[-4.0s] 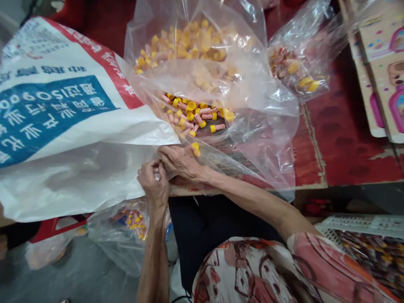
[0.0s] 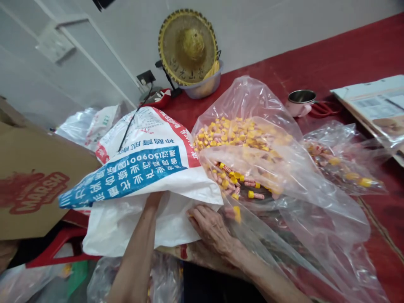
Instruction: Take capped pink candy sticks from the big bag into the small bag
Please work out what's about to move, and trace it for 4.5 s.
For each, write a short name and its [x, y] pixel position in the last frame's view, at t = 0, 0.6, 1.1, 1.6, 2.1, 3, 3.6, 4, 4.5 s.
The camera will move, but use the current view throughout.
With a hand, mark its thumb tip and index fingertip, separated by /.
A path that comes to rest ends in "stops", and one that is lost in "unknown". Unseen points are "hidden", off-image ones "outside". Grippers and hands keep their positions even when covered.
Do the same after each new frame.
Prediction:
bunch of clear candy tubes: hidden hidden [162, 208] [167, 217] [166, 234] [177, 226] [182, 221] [184, 220] hidden
right hand: [192, 217]/[189, 220] [199, 223]/[189, 221] [195, 220]/[191, 221] [194, 212]/[192, 214] [188, 217]/[190, 224] [202, 208]/[194, 208] [202, 207]/[195, 208] [199, 219]/[191, 218] [202, 218]/[195, 210]

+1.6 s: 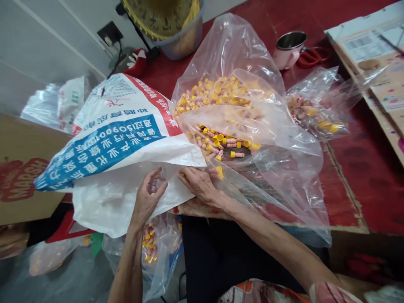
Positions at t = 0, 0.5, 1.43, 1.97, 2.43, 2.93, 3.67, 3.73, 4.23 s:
bunch of clear candy tubes: [155, 182] [157, 195] [166, 188] [171, 184] [173, 183] hidden hidden hidden [172, 182]
left hand: [167, 182]/[162, 170] [165, 192]/[161, 187] [174, 182]/[170, 185] [179, 180]/[174, 182] [177, 181]/[177, 180] [180, 188]/[182, 182] [180, 189]/[183, 174] [179, 188]/[182, 174] [175, 174]/[177, 175]
right hand: [181, 176]/[180, 177] [175, 179]/[177, 185] [189, 171]/[181, 172] [189, 171]/[182, 172] [187, 181]/[180, 181] [187, 178]/[181, 173] [187, 177]/[180, 175] stops

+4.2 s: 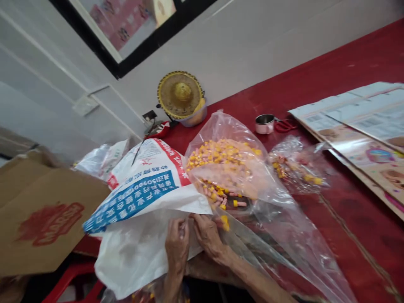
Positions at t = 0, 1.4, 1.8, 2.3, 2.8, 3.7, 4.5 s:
left hand: [185, 222]/[187, 222] [182, 222]/[183, 226] [180, 221]/[175, 218] [183, 222]/[178, 218] [181, 224]/[184, 229] [183, 223]/[182, 226] [190, 223]/[188, 221]

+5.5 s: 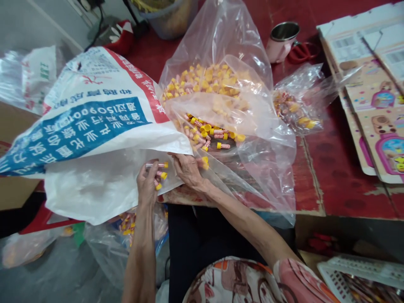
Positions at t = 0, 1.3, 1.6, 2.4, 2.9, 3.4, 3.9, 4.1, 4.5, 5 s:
bunch of clear candy tubes: [158, 174] [180, 185] [158, 176] [160, 178] [170, 183] [150, 173] [163, 176] [169, 177] [175, 179] [156, 178]
left hand: [159, 160]/[156, 161] [178, 173]/[175, 172] [159, 166]/[153, 167] [161, 165]/[157, 166] [169, 169]/[163, 169] [159, 164]/[152, 163] [158, 164]/[159, 164] [164, 163]/[165, 165] [174, 166]/[173, 167] [151, 168]/[151, 169]
right hand: [175, 158]/[165, 154] [170, 151]/[168, 157] [174, 146]/[170, 155] [172, 147]/[171, 157] [172, 147]/[166, 153] [174, 147]/[168, 151] [172, 148]/[170, 154] [171, 149]/[168, 152] [173, 150]/[167, 151] [165, 157]/[160, 162]

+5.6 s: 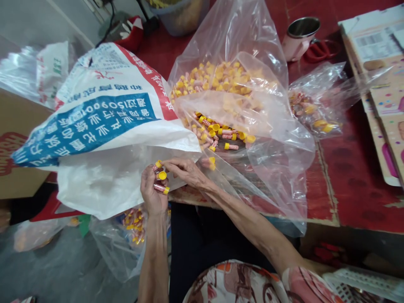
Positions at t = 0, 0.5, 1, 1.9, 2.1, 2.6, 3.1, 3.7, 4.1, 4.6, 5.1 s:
bunch of clear candy tubes: [160, 178] [145, 173] [146, 176] [154, 169] [157, 167] [156, 195] [122, 251] hidden hidden hidden hidden
left hand: [154, 166]/[154, 166] [137, 161]/[139, 172] [139, 165]/[141, 174] [157, 159]/[154, 159] [161, 160]/[157, 161] [152, 184]/[155, 181] [114, 238]/[120, 240] [173, 182]/[168, 173] [170, 181]/[164, 175] [171, 180]/[171, 174] [171, 179]/[169, 173]
right hand: [164, 165]/[157, 169] [166, 179]/[153, 185] [164, 179]/[152, 175] [182, 157]/[172, 156] [182, 157]/[173, 156] [184, 161]/[175, 159] [209, 167]/[212, 159] [212, 169]/[215, 159] [191, 173]/[182, 170] [219, 152]/[211, 144] [225, 152]/[224, 149]

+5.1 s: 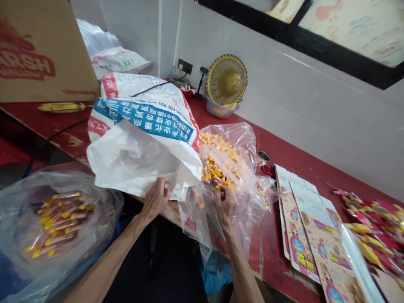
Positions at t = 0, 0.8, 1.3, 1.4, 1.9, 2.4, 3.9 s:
yellow-capped pink candy stick: [220, 191] [157, 191] hidden hidden hidden hidden hidden
left hand: [166, 187]/[168, 181] [157, 191]/[158, 188] unknown
right hand: [218, 188]/[215, 187] [207, 197]/[203, 194] [207, 198]/[204, 194] [208, 199]/[203, 195] [210, 195]/[205, 194] [211, 193]/[208, 190] [201, 197]/[197, 197]

